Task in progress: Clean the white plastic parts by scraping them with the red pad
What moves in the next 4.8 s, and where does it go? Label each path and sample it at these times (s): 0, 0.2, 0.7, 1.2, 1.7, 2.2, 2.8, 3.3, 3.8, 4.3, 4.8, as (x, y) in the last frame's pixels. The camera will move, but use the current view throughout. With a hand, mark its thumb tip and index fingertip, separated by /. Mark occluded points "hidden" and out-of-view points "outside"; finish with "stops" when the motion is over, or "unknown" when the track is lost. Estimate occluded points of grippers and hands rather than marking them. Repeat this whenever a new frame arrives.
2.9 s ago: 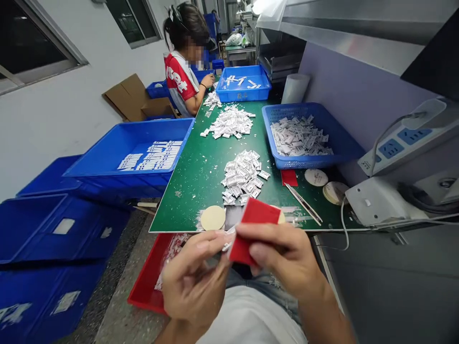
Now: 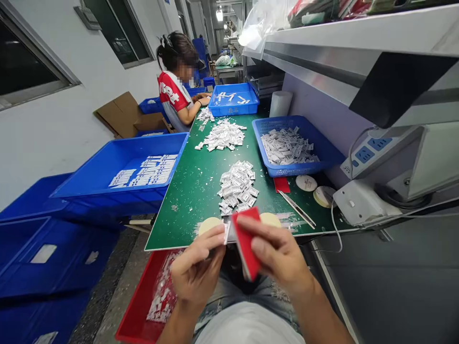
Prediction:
red pad: (247, 242) (248, 248) (244, 226) (245, 224) (265, 223) (237, 256) (256, 216) (268, 212) (262, 234) (266, 225) (266, 246)
white plastic part: hidden (225, 239) (200, 246) (230, 239) (221, 235) (224, 275) (232, 253) (217, 255) (223, 243) (232, 247) (237, 244)
right hand: (244, 232)/(228, 214) (243, 233)/(231, 210) (240, 228)/(229, 215) (249, 247)/(232, 238) (264, 215)/(254, 208) (242, 248)/(233, 234) (257, 208)/(244, 201) (265, 205)/(258, 197) (268, 232)/(256, 227) (272, 222)/(255, 219) (258, 255)/(244, 229)

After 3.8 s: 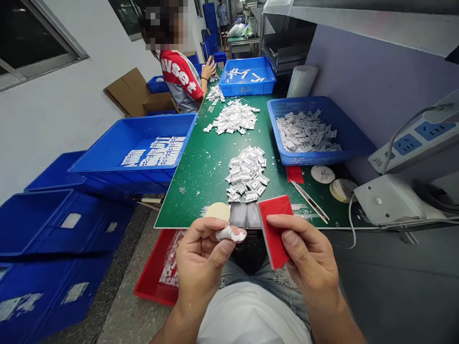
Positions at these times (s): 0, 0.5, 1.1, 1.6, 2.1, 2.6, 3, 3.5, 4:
red pad: (278, 230) (285, 222) (286, 248) (271, 230) (265, 222) (320, 185) (317, 196) (340, 223) (326, 235)
white plastic part: (231, 234) (241, 239) (246, 237) (251, 235) (255, 232) (259, 230) (266, 241) hidden hidden
left hand: (233, 236)/(224, 228) (241, 242)/(229, 237) (242, 248)/(240, 247) (251, 245)/(246, 247) (237, 246)/(244, 246) (261, 236)/(251, 238) (249, 258)/(261, 258) (294, 145)/(293, 140) (276, 155)/(270, 151)
right hand: (286, 229)/(270, 221) (293, 218)/(271, 213) (275, 257)/(261, 225) (266, 226)/(259, 211) (274, 225)/(262, 210) (292, 205)/(283, 191) (308, 214)/(287, 200) (349, 228)/(319, 217) (334, 235)/(315, 233)

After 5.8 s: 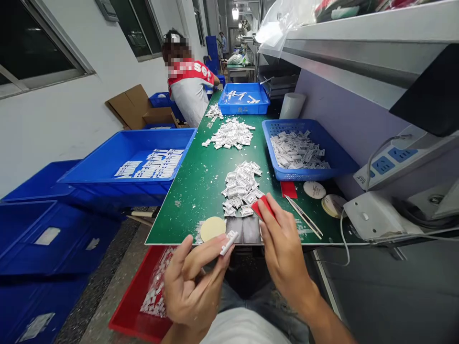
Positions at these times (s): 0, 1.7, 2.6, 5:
red pad: (263, 206) (291, 206) (294, 215) (255, 265)
white plastic part: (229, 243) (248, 266) (243, 272) hidden
left hand: (226, 256)/(187, 237) (251, 270)/(238, 262) (232, 278)/(214, 266) (229, 238)/(235, 235)
right hand: (260, 243)/(248, 219) (293, 243)/(283, 217) (294, 251)/(286, 223) (253, 248)/(247, 231)

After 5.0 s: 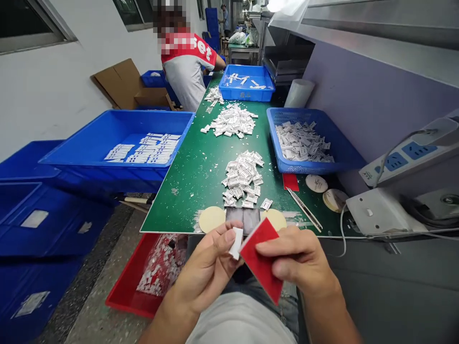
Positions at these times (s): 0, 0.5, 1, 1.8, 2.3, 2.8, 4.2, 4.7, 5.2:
red pad: (264, 258) (268, 225) (247, 233) (287, 249) (291, 207) (286, 228) (260, 299) (270, 245) (281, 212)
white plastic part: (236, 243) (230, 236) (234, 243) (245, 244) (245, 246) (247, 244) hidden (236, 244) (241, 255)
left hand: (234, 229)/(239, 224) (229, 245)/(192, 220) (240, 245)/(221, 212) (240, 248)/(229, 236) (245, 247)/(221, 243) (245, 250)/(226, 240) unknown
right hand: (262, 240)/(255, 221) (256, 220)/(250, 205) (248, 250)/(234, 245) (278, 245)/(265, 237) (270, 213)/(274, 197) (270, 259)/(258, 241) outside (264, 249)/(251, 229) (270, 220)/(265, 205)

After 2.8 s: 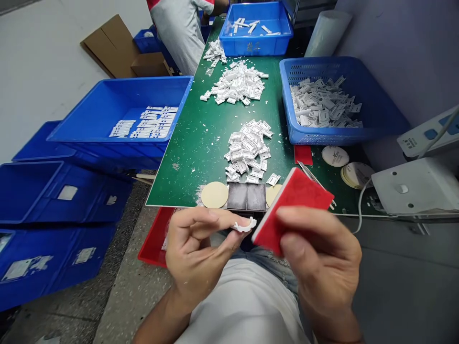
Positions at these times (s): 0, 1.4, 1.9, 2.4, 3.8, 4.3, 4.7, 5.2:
red pad: (293, 210) (255, 288) (271, 230) (288, 190) (278, 226) (295, 197) (291, 209) (331, 168)
white plastic part: (245, 226) hidden (235, 223) (239, 235) hidden (253, 245) (254, 246) (329, 192)
right hand: (270, 247)/(252, 227) outside (263, 234)/(245, 210) (274, 199)/(268, 180) (289, 242)/(268, 238) (272, 211)/(266, 200) (264, 233)/(262, 226) (328, 180)/(331, 190)

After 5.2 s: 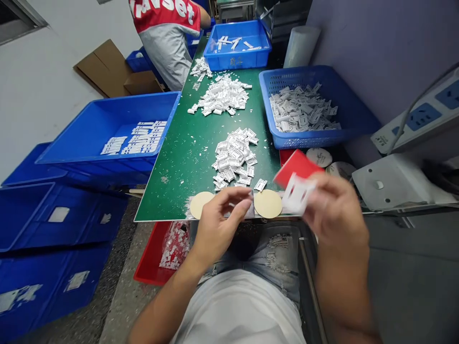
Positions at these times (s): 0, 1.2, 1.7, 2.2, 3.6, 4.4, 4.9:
red pad: (298, 172) (233, 217) (180, 234) (167, 244) (217, 229) (220, 253) (224, 249)
white plastic part: hidden (211, 224) (172, 251) (153, 274) (201, 256) (195, 263) (199, 265)
left hand: (249, 199)/(252, 194) (201, 218)/(207, 217) (155, 253)/(164, 247) (131, 263)/(156, 259) (205, 260)/(159, 252) (194, 264)/(197, 255) (195, 271)/(193, 265)
right hand: (294, 184)/(302, 192) (219, 233)/(208, 215) (175, 256)/(176, 269) (164, 262)/(156, 259) (219, 251)/(206, 238) (210, 257)/(202, 252) (210, 237)/(205, 230)

